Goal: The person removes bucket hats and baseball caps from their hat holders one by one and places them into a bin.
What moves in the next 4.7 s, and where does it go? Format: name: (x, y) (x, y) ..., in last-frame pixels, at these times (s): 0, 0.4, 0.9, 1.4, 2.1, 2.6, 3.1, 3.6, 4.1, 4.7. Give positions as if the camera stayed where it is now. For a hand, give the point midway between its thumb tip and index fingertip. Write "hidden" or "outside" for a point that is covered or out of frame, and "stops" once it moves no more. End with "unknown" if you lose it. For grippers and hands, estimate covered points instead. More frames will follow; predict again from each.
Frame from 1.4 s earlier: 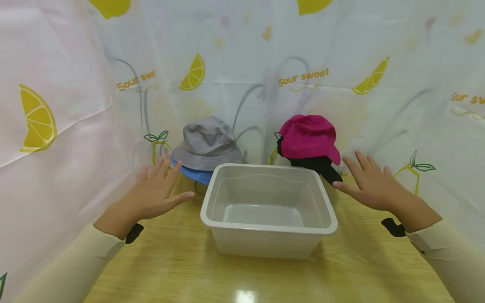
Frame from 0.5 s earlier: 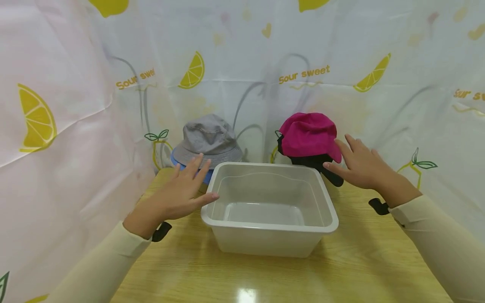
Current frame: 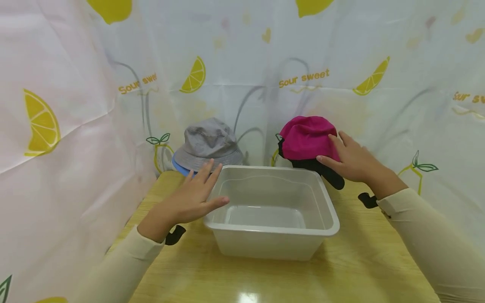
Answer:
magenta baseball cap: (308, 139) (308, 139) (308, 139) (308, 139) (305, 139) (304, 140) (307, 137) (308, 134) (310, 127) (308, 120)
right hand: (320, 146) (317, 140) (320, 134) (318, 120) (307, 126) (303, 128) (307, 128) (309, 122) (311, 112) (310, 104)

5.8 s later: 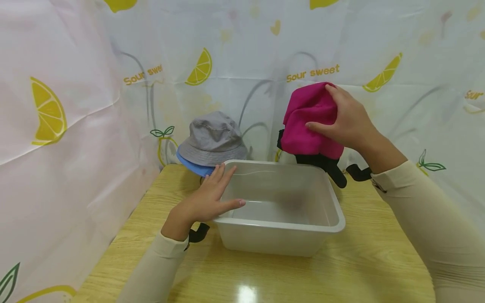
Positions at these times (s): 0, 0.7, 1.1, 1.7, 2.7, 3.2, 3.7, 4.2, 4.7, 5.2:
magenta baseball cap: (311, 120) (308, 131) (304, 139) (296, 149) (285, 173) (281, 185) (278, 189) (272, 194) (263, 197) (259, 200)
right hand: (313, 103) (308, 115) (304, 124) (297, 132) (282, 156) (278, 168) (274, 173) (265, 178) (262, 188) (260, 196)

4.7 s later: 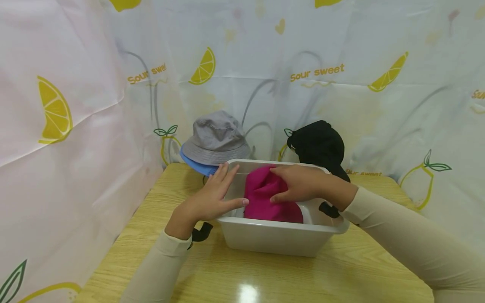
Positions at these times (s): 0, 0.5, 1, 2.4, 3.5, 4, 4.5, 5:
magenta baseball cap: (267, 197) (263, 200) (261, 202) (257, 208) (256, 208) (256, 209) (260, 208) (260, 208)
right hand: (265, 188) (263, 195) (262, 201) (257, 211) (256, 211) (258, 217) (258, 212) (259, 199)

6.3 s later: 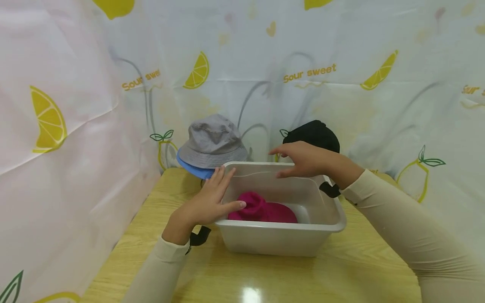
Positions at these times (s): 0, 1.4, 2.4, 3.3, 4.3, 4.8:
black baseball cap: (317, 137) (317, 137) (317, 137) (313, 146) stops
right hand: (269, 167) (287, 143) (304, 132) (310, 128) (312, 126) (316, 124)

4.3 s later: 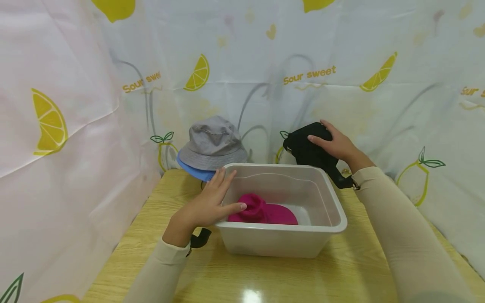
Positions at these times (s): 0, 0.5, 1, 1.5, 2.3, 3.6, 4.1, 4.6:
black baseball cap: (312, 147) (313, 147) (313, 147) (313, 146) (318, 139) (322, 127) (322, 124) (318, 126)
right hand: (312, 128) (316, 125) (317, 126) (320, 124) (324, 113) (331, 97) (329, 94) (324, 96)

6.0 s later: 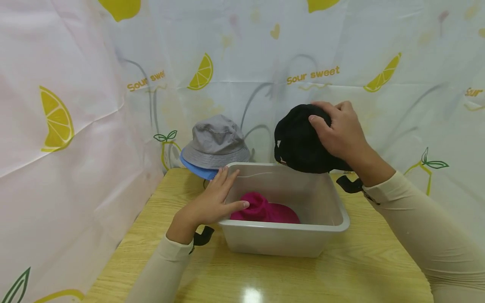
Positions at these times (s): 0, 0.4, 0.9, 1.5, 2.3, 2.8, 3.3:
black baseball cap: (305, 140) (300, 146) (295, 157) (285, 169) (278, 189) (279, 193) (277, 198)
right hand: (309, 108) (300, 113) (288, 128) (278, 139) (264, 161) (262, 165) (261, 172)

